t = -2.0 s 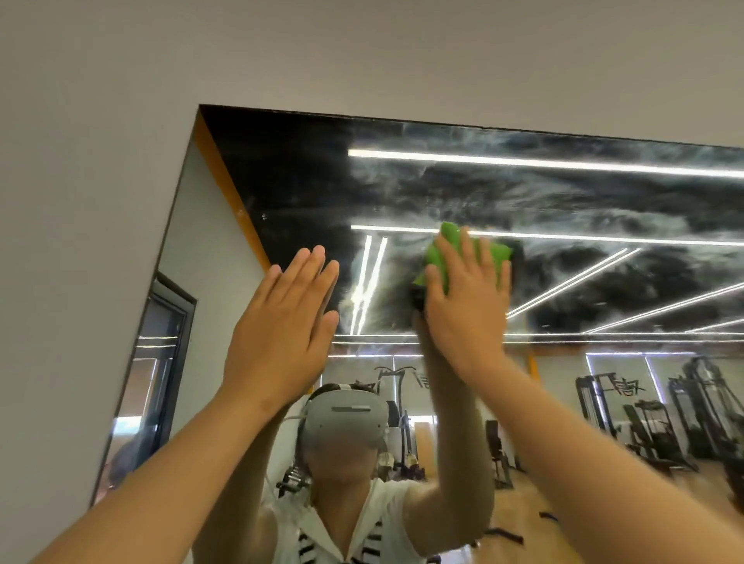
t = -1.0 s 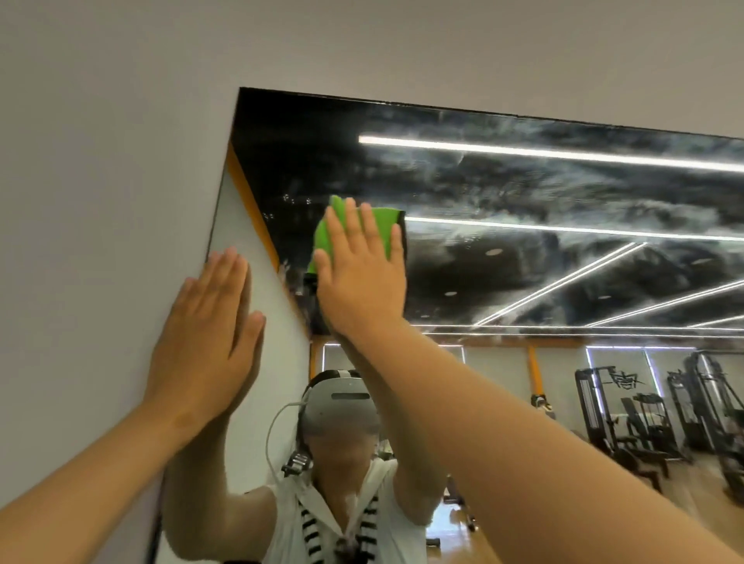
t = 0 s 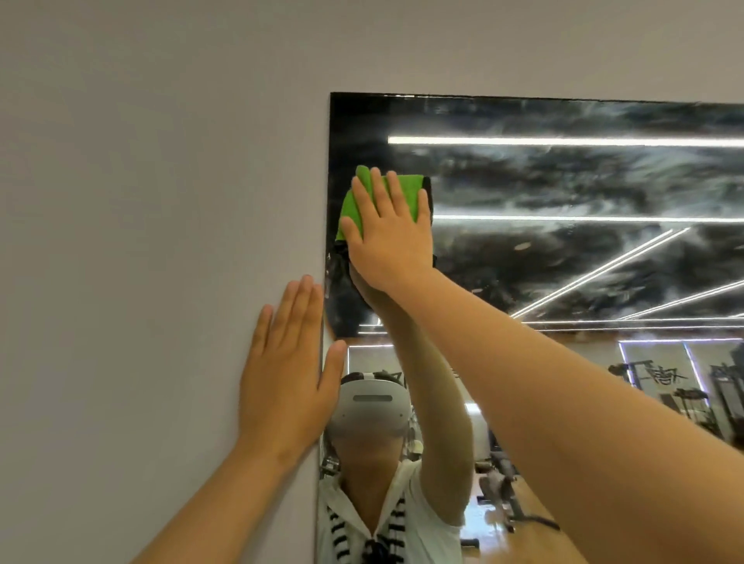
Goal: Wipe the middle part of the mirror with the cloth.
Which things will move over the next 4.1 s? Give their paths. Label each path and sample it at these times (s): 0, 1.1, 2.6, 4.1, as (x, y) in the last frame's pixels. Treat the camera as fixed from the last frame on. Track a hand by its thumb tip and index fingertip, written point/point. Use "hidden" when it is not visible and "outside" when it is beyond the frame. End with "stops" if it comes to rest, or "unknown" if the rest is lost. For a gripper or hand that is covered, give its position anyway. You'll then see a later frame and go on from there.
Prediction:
green cleaning cloth: (384, 212) (369, 256) (488, 292) (695, 304)
left hand: (340, 332)/(314, 281) (335, 338)/(313, 284) (336, 342)/(311, 289) (606, 412)/(543, 360)
right hand: (347, 213)/(359, 171) (334, 273)/(335, 224) (458, 313)/(450, 261) (659, 307)/(675, 265)

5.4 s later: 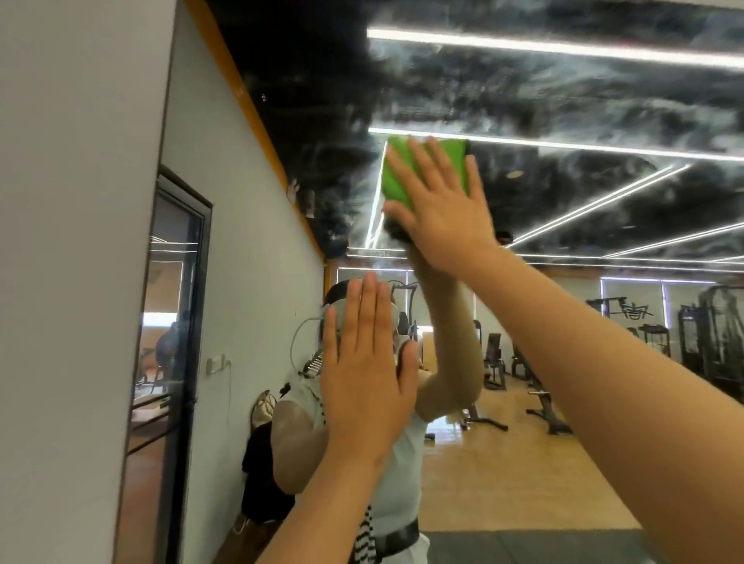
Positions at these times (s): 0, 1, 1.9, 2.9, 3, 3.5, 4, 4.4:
green cleaning cloth: (425, 181) (603, 244) (577, 272) (675, 289) (699, 282) outside outside outside
left hand: (405, 335)/(374, 282) (406, 335)/(374, 280) (508, 325)/(474, 262) (573, 351)/(549, 292) (572, 350)/(548, 291) outside/(717, 314) outside/(724, 336) outside/(727, 336)
right hand: (388, 197)/(392, 142) (564, 254)/(574, 207) (542, 289)/(543, 237) (641, 295)/(655, 249) (669, 289)/(681, 241) (729, 297)/(725, 250) outside outside

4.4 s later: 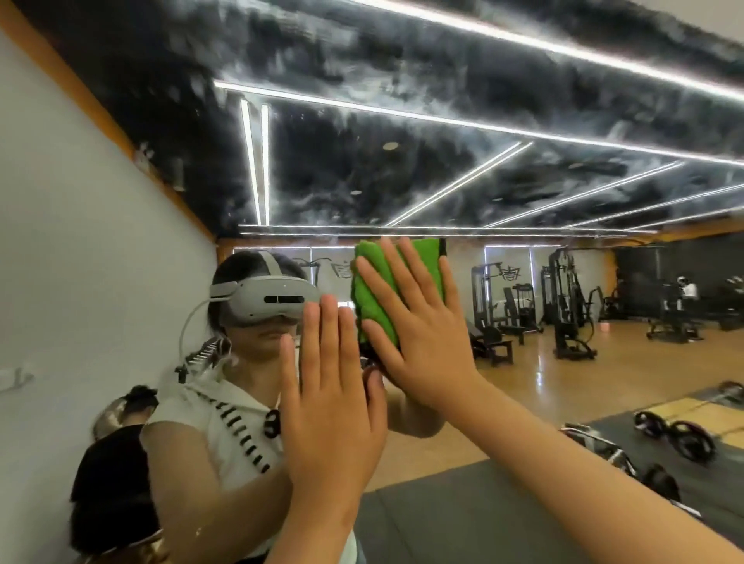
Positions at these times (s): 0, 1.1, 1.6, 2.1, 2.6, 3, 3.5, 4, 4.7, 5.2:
green cleaning cloth: (399, 291) (471, 249) (543, 239) (561, 245) (583, 243) (627, 230) (656, 241) (684, 236) (704, 235) (733, 239)
left hand: (370, 364)/(334, 305) (445, 344)/(405, 287) (516, 341)/(490, 291) (518, 342)/(487, 293) (517, 342)/(488, 294) (519, 341)/(487, 292) (518, 341)/(490, 291) (566, 330)/(532, 283) (652, 321)/(634, 277) (656, 320)/(645, 275)
right hand: (366, 316)/(365, 259) (453, 278)/(435, 231) (517, 260)/(510, 213) (534, 263)/(532, 217) (559, 255)/(560, 213) (608, 237)/(615, 200) (639, 239)/(654, 209) (669, 237)/(676, 208) (684, 239)/(693, 206) (711, 244)/(725, 213)

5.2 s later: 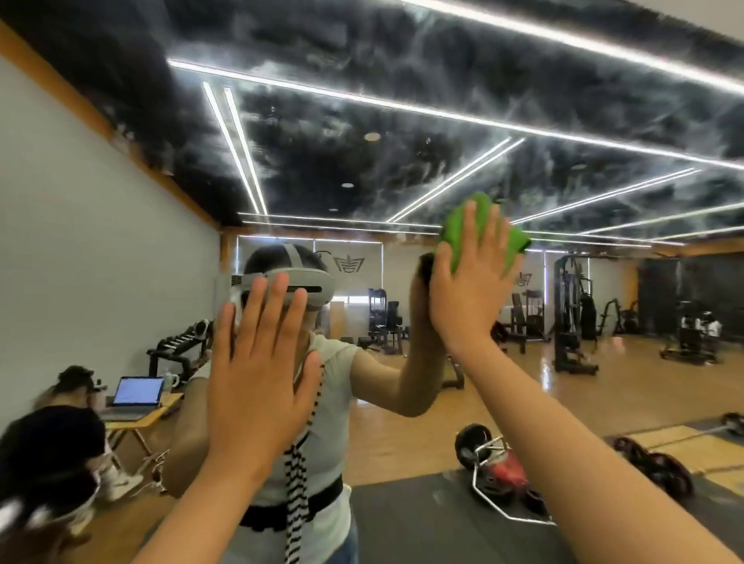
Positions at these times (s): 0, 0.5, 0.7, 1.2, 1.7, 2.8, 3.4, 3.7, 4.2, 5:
green cleaning cloth: (480, 240) (487, 237) (453, 266) (558, 261) (577, 260) (576, 231) (541, 222) (533, 209) (583, 226) (713, 253)
left hand: (313, 347)/(293, 281) (314, 346)/(294, 278) (373, 346)/(339, 281) (499, 333)/(478, 278) (503, 328)/(479, 275) (502, 329)/(482, 274) (527, 319)/(490, 278) (522, 329)/(491, 285) (543, 327)/(519, 279) (641, 302)/(630, 257)
right hand: (448, 245)/(475, 202) (460, 239)/(486, 200) (433, 286)/(429, 238) (533, 279)/(534, 234) (552, 280)/(549, 238) (546, 247)/(549, 204) (527, 239)/(514, 196) (525, 215)/(513, 179) (567, 229)/(571, 188) (669, 258)/(694, 219)

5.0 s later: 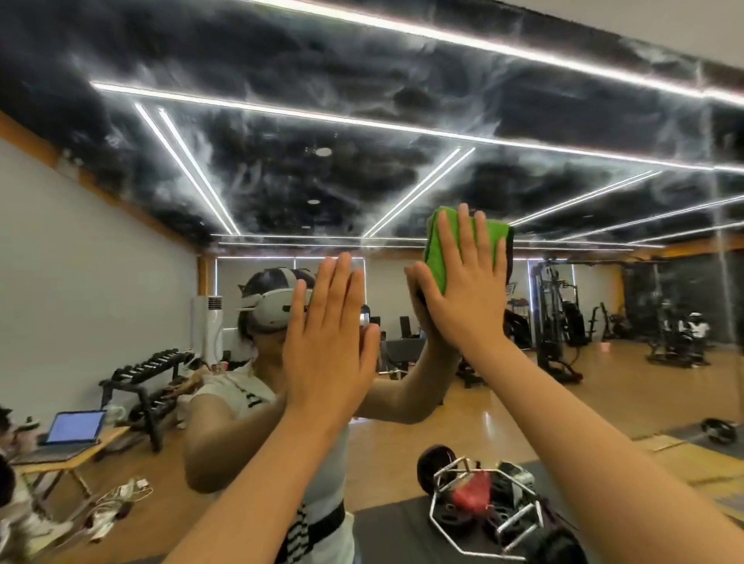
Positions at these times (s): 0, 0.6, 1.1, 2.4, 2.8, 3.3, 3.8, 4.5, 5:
green cleaning cloth: (467, 254) (449, 264) (487, 278) (646, 258) (662, 247) (702, 251) (714, 282) (696, 330) (682, 312)
left hand: (371, 319)/(351, 263) (373, 320)/(348, 263) (432, 319)/(409, 261) (581, 296)/(556, 246) (594, 311)/(572, 267) (588, 313)/(568, 270) (590, 313)/(571, 268) stops
right hand: (417, 262)/(445, 213) (421, 281)/(420, 234) (457, 286)/(462, 241) (637, 258)/(640, 226) (650, 252)/(650, 218) (693, 253)/(698, 223) (704, 282)/(712, 252) (679, 334)/(689, 301) (663, 315)/(669, 281)

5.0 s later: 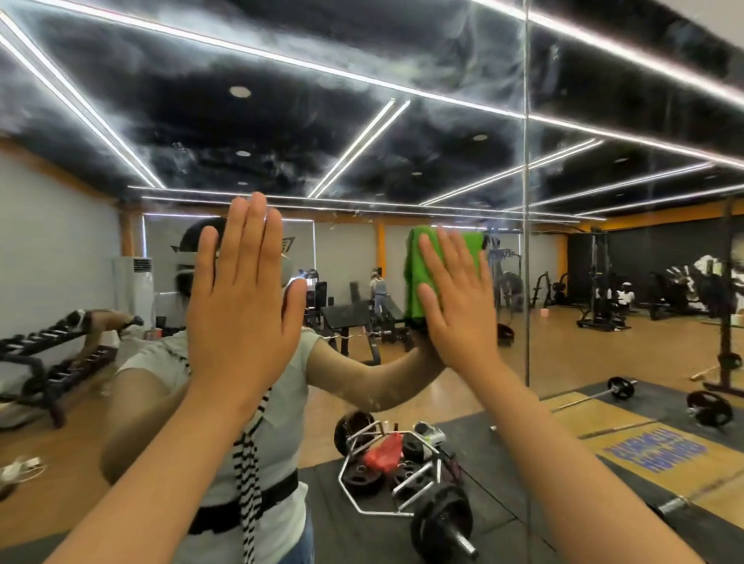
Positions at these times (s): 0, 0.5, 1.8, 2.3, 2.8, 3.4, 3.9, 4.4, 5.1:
green cleaning cloth: (445, 274) (406, 285) (288, 251) (293, 239) (155, 227) (95, 206) (23, 336) outside outside
left hand: (297, 272)/(263, 203) (208, 324)/(153, 246) (29, 356)/outside (30, 354)/outside outside outside outside outside outside
right hand: (423, 278)/(434, 232) (384, 290)/(386, 242) (258, 263)/(268, 203) (269, 231)/(292, 182) (91, 227)/(145, 166) (29, 214)/(64, 139) outside outside outside

